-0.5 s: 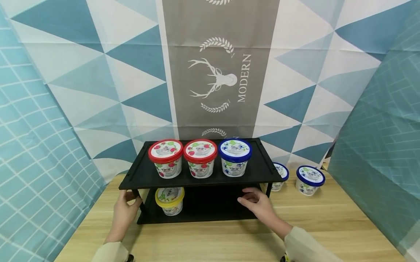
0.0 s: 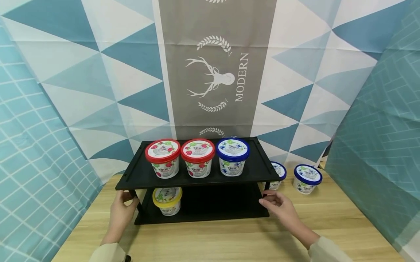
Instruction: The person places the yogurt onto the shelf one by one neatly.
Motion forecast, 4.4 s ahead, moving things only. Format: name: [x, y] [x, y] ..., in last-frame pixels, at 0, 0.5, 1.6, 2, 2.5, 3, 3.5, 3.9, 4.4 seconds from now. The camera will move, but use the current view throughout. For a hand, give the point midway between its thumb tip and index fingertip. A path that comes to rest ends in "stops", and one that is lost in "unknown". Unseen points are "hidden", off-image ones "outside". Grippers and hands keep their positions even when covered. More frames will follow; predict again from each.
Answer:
right hand: [260, 197] [294, 194] [323, 188] [320, 185] [317, 186] [311, 185] stops

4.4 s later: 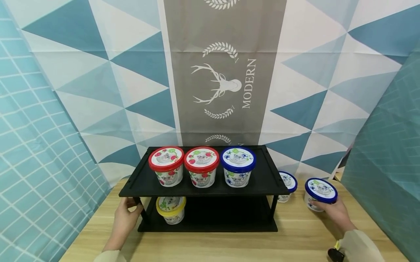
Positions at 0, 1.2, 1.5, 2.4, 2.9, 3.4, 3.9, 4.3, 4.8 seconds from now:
white yogurt cup with a blue lid: [319, 194] [325, 204] [323, 207] [317, 213] [312, 216] [307, 219] [305, 220] [303, 222] [300, 223]
right hand: [321, 197] [327, 208] [326, 211] [319, 217] [315, 220] [310, 224] [307, 225] [304, 227] [302, 228]

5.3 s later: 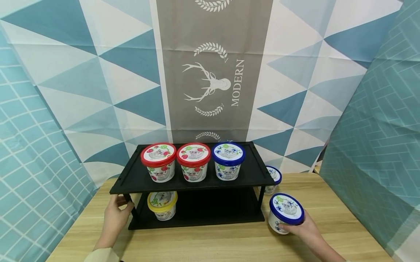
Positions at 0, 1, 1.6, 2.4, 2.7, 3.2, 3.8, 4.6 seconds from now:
white yogurt cup with a blue lid: [284, 213] [278, 214] [274, 215] [265, 215] [262, 214] [258, 212] [251, 210] [242, 207]
right hand: [286, 218] [280, 219] [275, 219] [266, 220] [262, 218] [258, 216] [251, 214] [241, 210]

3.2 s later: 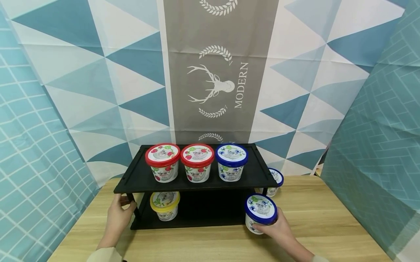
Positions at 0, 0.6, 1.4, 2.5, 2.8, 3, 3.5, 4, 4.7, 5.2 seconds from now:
white yogurt cup with a blue lid: [260, 213] [253, 211] [244, 208] [237, 206] [236, 206] [234, 206] [230, 205] [227, 205] [222, 205] [219, 205]
right hand: [260, 218] [253, 215] [243, 212] [235, 208] [234, 208] [233, 208] [228, 207] [225, 207] [220, 206] [217, 206]

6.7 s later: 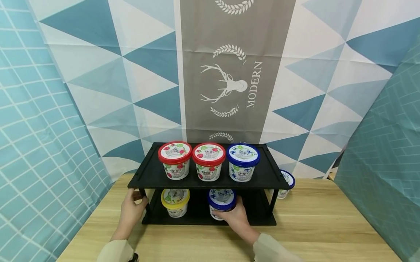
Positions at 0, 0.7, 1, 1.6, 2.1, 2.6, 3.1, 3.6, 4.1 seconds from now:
white yogurt cup with a blue lid: [221, 204] [217, 204] [216, 204] [213, 203] [210, 204] [208, 204] [206, 203] [205, 203] hidden
right hand: [219, 203] [215, 204] [213, 204] [211, 203] [208, 204] [206, 203] stops

